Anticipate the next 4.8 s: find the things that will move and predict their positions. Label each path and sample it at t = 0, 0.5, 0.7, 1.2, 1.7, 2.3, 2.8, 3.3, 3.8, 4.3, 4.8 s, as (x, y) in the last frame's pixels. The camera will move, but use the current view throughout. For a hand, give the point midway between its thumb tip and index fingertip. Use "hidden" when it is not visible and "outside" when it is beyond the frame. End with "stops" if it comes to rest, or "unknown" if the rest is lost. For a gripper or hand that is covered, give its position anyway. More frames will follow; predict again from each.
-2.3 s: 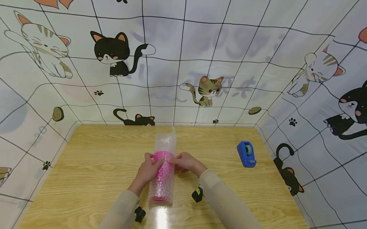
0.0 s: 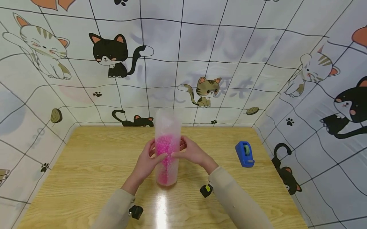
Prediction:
left hand: (164, 145) (165, 147) (166, 148) (167, 151) (168, 151) (168, 150) (168, 148) (169, 149) (170, 150) (170, 154) (163, 139)
right hand: (176, 147) (177, 147) (177, 148) (177, 149) (183, 142) (182, 141) (182, 141) (183, 135) (179, 139) (177, 141) (176, 141)

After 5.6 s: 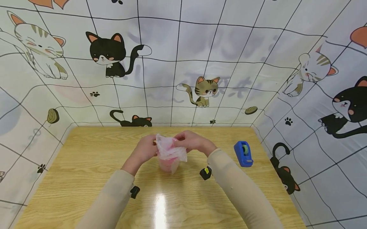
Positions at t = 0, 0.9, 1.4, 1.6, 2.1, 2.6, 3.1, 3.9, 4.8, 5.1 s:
right hand: (174, 144) (175, 145) (175, 143) (175, 144) (175, 146) (176, 147) (178, 145) (177, 146) (173, 151) (175, 152)

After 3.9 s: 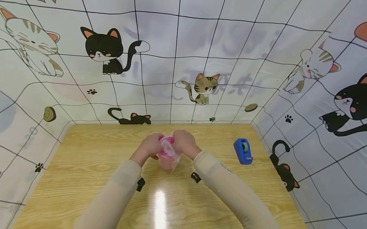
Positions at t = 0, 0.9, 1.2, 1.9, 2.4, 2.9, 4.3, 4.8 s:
right hand: (176, 145) (173, 149) (174, 150) (176, 148) (172, 149) (174, 150) (176, 149) (180, 153)

